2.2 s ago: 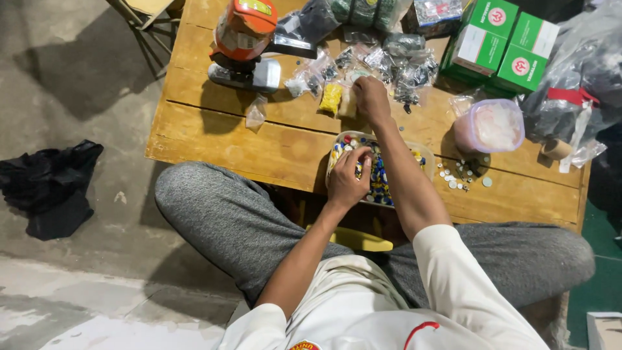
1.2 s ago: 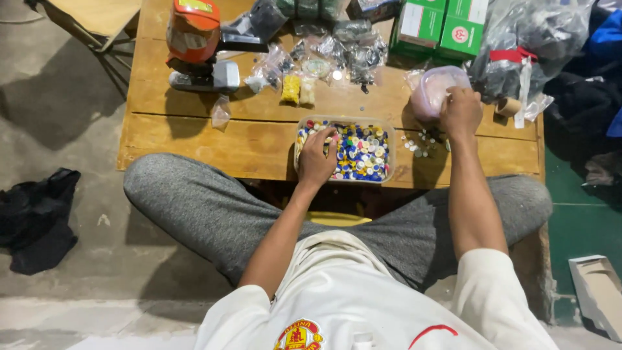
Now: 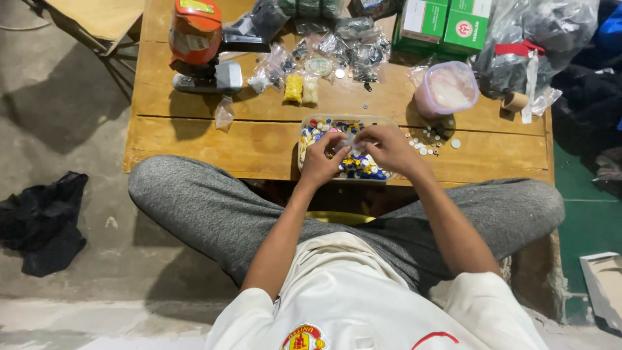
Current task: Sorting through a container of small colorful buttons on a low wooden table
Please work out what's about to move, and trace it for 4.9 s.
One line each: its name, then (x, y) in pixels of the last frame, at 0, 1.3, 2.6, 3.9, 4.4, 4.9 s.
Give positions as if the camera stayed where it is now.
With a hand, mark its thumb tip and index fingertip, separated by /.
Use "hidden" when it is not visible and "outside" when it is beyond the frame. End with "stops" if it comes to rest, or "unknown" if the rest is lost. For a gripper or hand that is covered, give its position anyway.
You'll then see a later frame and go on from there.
small clear plastic bag: (352, 145) (340, 132) (349, 143) (347, 155) (334, 145) (333, 150)
left hand: (351, 149)/(346, 136) (328, 132)/(322, 124) (344, 145)/(342, 146) (350, 173)/(355, 144) (336, 160)/(340, 132) (344, 162)/(343, 136)
right hand: (362, 142)/(356, 136) (360, 135)/(359, 137) (352, 146)/(358, 144) (353, 157)/(353, 146) (353, 149)/(354, 146) (350, 154)/(342, 147)

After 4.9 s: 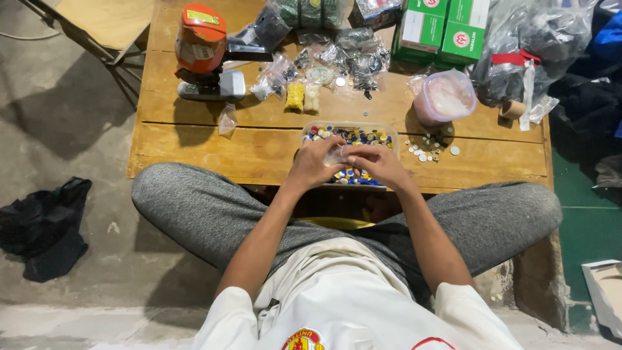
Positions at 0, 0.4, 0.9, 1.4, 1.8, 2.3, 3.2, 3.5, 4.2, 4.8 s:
small clear plastic bag: (335, 157) (338, 152) (337, 144) (338, 143) (335, 144) (334, 156) (326, 141) (326, 142) (330, 145) (332, 145)
left hand: (346, 168)/(346, 143) (338, 168)/(337, 143) (328, 145)/(325, 128) (324, 143)/(316, 129) (317, 141)/(317, 132) (344, 166)/(349, 141) (342, 149)/(336, 124) (342, 151)/(334, 126) (343, 154)/(338, 131) (345, 151)/(339, 130)
right hand: (352, 160)/(345, 154) (367, 158)/(358, 146) (363, 156)/(355, 144) (363, 155)/(356, 143) (361, 155)/(350, 143) (354, 165)/(343, 153) (356, 150)/(348, 139) (350, 161)/(345, 154) (357, 148)/(350, 142) (348, 160)/(342, 154)

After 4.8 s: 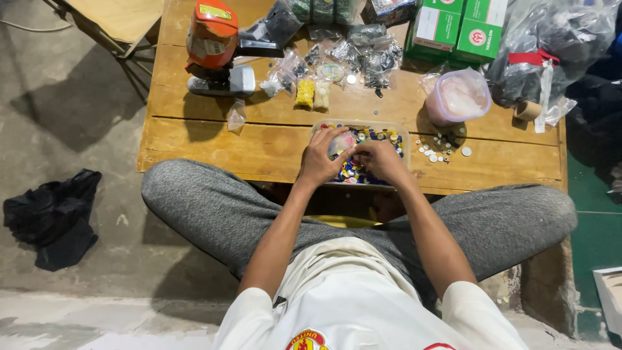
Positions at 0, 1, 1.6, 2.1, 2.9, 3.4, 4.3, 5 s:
left hand: (355, 150)/(349, 129) (358, 151)/(350, 129) (357, 154)/(350, 132) (361, 157)/(353, 135) (359, 161)/(355, 140) (359, 158)/(351, 135) (358, 155)/(351, 135) (355, 149)/(345, 125)
right hand: (357, 160)/(351, 153) (375, 143)/(371, 136) (369, 152)/(361, 145) (371, 150)/(364, 142) (366, 142)/(366, 133) (371, 150)/(368, 141) (375, 134)/(374, 130) (363, 152)/(359, 144)

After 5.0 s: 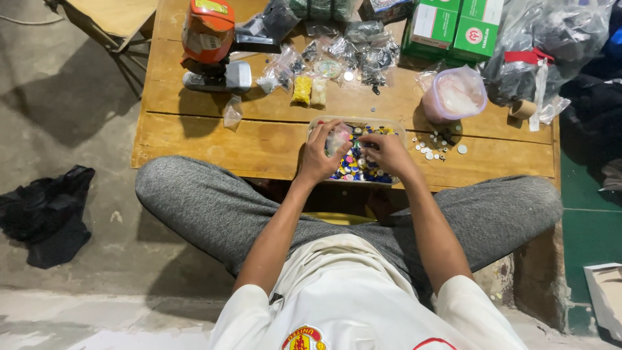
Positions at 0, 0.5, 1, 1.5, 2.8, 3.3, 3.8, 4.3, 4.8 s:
small clear plastic bag: (337, 139) (339, 140) (349, 147) (340, 142) stops
left hand: (352, 145)/(342, 121) (354, 147)/(344, 122) (360, 157)/(355, 132) (354, 148)/(347, 129) stops
right hand: (360, 149)/(356, 141) (369, 136)/(362, 135) (361, 139)/(366, 131) (371, 128)/(371, 125) (363, 144)/(357, 135) (368, 138)/(364, 128) (367, 139)/(364, 129) (373, 143)/(367, 125) (365, 145)/(361, 139)

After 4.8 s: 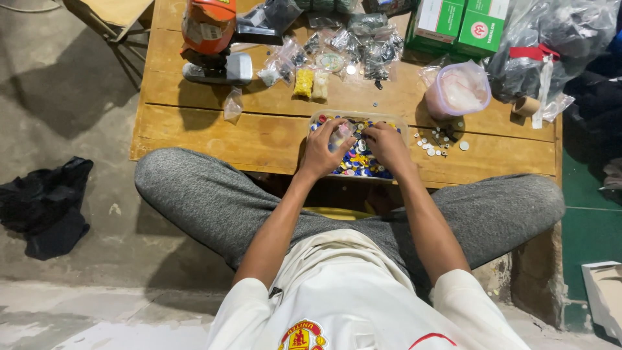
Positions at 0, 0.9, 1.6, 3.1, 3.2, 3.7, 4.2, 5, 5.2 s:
left hand: (356, 141)/(347, 121) (360, 152)/(355, 131) (359, 148)/(354, 128) stops
right hand: (367, 141)/(363, 135) (367, 131)/(365, 125) (367, 143)/(363, 134) (362, 143)/(359, 137) (363, 141)/(361, 137) (361, 147)/(360, 140) (364, 138)/(364, 134) (352, 156)/(355, 142) (356, 147)/(355, 140)

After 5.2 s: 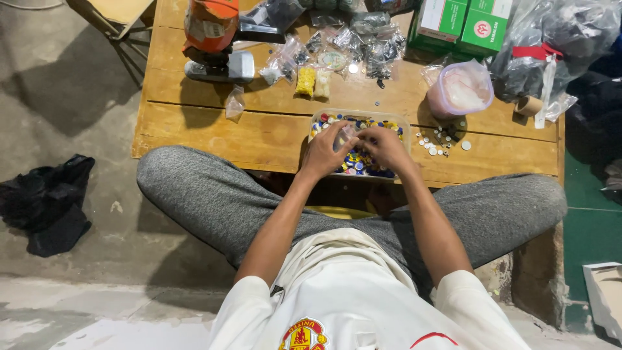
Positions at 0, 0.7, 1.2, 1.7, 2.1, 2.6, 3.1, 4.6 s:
right hand: (357, 146)/(356, 138) (367, 135)/(365, 123) (369, 136)/(365, 126) (365, 134)/(366, 123) (373, 125)/(371, 118) (354, 150)/(356, 138) (365, 134)/(363, 131) (371, 135)/(368, 121)

